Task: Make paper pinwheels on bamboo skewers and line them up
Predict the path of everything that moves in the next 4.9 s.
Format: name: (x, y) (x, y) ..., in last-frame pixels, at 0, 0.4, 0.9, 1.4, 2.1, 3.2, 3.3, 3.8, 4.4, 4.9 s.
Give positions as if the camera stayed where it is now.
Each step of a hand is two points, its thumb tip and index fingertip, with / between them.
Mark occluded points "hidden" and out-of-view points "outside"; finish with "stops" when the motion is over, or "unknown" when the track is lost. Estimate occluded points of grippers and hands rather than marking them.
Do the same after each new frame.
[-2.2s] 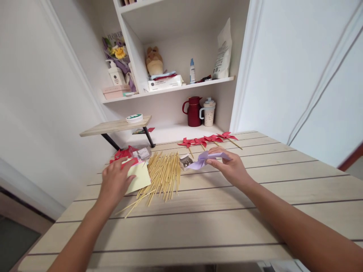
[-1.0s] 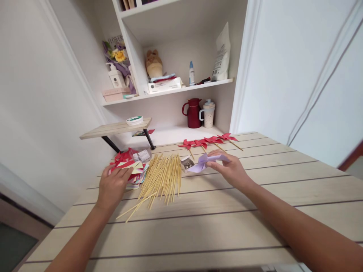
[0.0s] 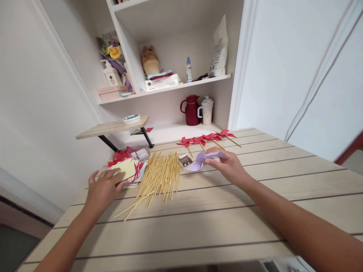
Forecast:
purple paper pinwheel: (202, 158) (201, 160) (201, 159) (201, 158) (210, 148) (218, 142) (223, 139) (204, 160) (199, 177) (200, 179)
bamboo skewer: hidden hidden hidden hidden (195, 180) (213, 186) (200, 186) (178, 172) (178, 175) (180, 176)
left hand: (124, 179)/(124, 175) (140, 184)/(142, 184) (151, 186)/(147, 191) (146, 185)/(144, 190) (189, 183)/(186, 188) (218, 178)/(219, 184) (206, 177)/(206, 182) (180, 168)/(183, 170) (185, 173)/(185, 171) (182, 175)/(185, 170)
right hand: (205, 161)/(204, 160) (204, 164)/(202, 162) (205, 162)/(203, 160) (205, 162)/(204, 160) (210, 148)/(211, 147) (221, 142)/(221, 139) (224, 140)/(224, 138) (207, 162)/(206, 161) (205, 175)/(201, 176) (205, 177)/(199, 179)

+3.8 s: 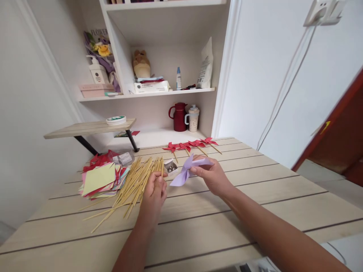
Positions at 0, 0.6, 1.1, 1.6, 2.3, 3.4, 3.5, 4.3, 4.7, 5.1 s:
purple paper pinwheel: (188, 167) (182, 184) (183, 186) (183, 186) (184, 187) (185, 185) stops
bamboo skewer: (162, 178) (161, 182) (163, 183) (161, 184) (160, 184) (166, 184) (165, 184) (166, 185) (170, 186) (171, 187)
left hand: (164, 174)/(167, 177) (169, 179)/(169, 178) (166, 182)/(169, 176) (161, 185)/(167, 178) (162, 183)/(165, 177) (168, 183)/(171, 179) (167, 182)/(170, 178) (168, 184)/(172, 181) (171, 187)/(175, 182) (171, 189)/(176, 183)
right hand: (190, 169)/(189, 167) (188, 182)/(184, 183) (188, 184)/(182, 186) (189, 185)/(184, 185) (190, 183)/(186, 185) (191, 182)/(187, 184) (191, 183)/(187, 185) (191, 185)/(187, 186) (193, 182)/(187, 185) (193, 181)/(188, 184)

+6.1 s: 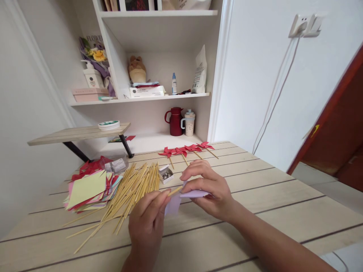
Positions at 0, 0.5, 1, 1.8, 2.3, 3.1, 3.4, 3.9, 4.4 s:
purple paper pinwheel: (181, 196) (181, 195) (181, 197) (184, 199) (184, 192) (162, 176) (168, 178) (178, 182) (187, 192)
bamboo skewer: (166, 196) (166, 197) (166, 198) (169, 200) (168, 198) (155, 199) (160, 199) (165, 197) (170, 195)
left hand: (165, 200)/(172, 193) (165, 200)/(171, 193) (161, 204)/(168, 198) (161, 208)/(170, 199) (163, 203)/(170, 196) (161, 186)/(163, 187) (166, 188)/(167, 190) (173, 194)/(176, 195) (169, 198)/(173, 194)
right hand: (189, 189)/(183, 195) (189, 189)/(183, 194) (188, 191)/(182, 196) (188, 196)/(188, 201) (187, 189)/(184, 183) (190, 162)/(185, 158) (189, 163)/(183, 159) (181, 185)/(178, 167) (184, 195)/(183, 171)

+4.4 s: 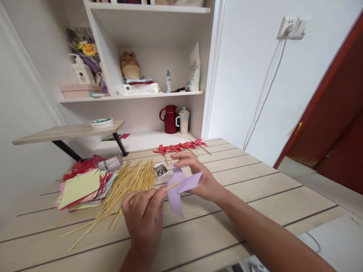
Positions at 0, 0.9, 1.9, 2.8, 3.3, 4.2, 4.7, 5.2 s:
purple paper pinwheel: (180, 187) (178, 187) (179, 194) (176, 190) (171, 186) (163, 183) stops
bamboo skewer: (164, 190) (165, 193) (163, 193) (164, 194) (155, 185) (137, 195) (141, 198) (139, 200)
left hand: (163, 193)/(166, 189) (159, 197)/(167, 190) (158, 199)/(167, 191) (164, 195)/(171, 189) (157, 186)/(158, 184) (160, 184)/(157, 189) (162, 187)/(160, 193) (161, 186)/(159, 194)
right hand: (177, 190)/(175, 167) (177, 186)/(175, 177) (178, 193)/(177, 185) (177, 187)/(176, 187) (173, 184)/(174, 183) (167, 190)/(168, 181) (167, 191)/(168, 183) (167, 192)/(169, 184)

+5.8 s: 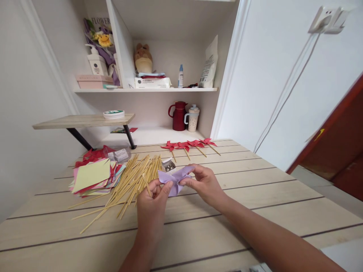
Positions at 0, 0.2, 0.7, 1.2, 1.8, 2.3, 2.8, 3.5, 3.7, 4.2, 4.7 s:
purple paper pinwheel: (175, 178) (175, 179) (177, 180) (176, 181) (179, 185) (179, 181) (182, 191) (182, 196) (183, 198) (183, 200) (184, 201)
bamboo skewer: (149, 192) (150, 191) (154, 193) (155, 194) (156, 200) (156, 200) (163, 216) (169, 233) (171, 235) (166, 233) (166, 237)
left hand: (171, 181)/(170, 188) (173, 182)/(168, 193) (175, 184)/(168, 197) (175, 184)/(168, 198) (175, 187)/(174, 189) (175, 185)/(174, 185) (169, 197)/(179, 191) (168, 200)/(177, 193) (168, 201)/(178, 193) (168, 203)/(177, 192) (169, 205)/(178, 194)
right hand: (179, 182)/(182, 180) (180, 180)/(182, 180) (180, 182)/(183, 180) (178, 185)/(179, 179) (180, 185)/(183, 186) (180, 185)/(184, 179) (186, 187)/(186, 191) (184, 192)/(181, 178) (187, 193)/(185, 194) (188, 196)/(185, 196) (197, 198)/(187, 200)

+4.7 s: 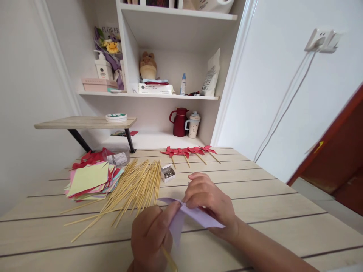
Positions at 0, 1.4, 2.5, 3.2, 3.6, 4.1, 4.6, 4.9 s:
purple paper pinwheel: (184, 212) (182, 210) (180, 200) (179, 195) (180, 201) (180, 198) (182, 202) (182, 203)
bamboo skewer: (164, 250) (163, 248) (160, 229) (156, 220) (156, 232) (154, 234) (160, 239) (157, 235)
left hand: (168, 214)/(178, 203) (170, 215)/(176, 205) (170, 205)/(177, 200) (175, 201)/(173, 199) (169, 205)/(176, 201) (168, 206)/(174, 202) (170, 209)/(177, 202) (167, 208)/(178, 203)
right hand: (198, 209)/(187, 211) (190, 207)/(185, 207) (181, 198)/(182, 199) (180, 196)/(180, 193) (183, 201)/(180, 197) (180, 201)/(179, 192) (184, 202)/(181, 172) (183, 199)/(183, 200)

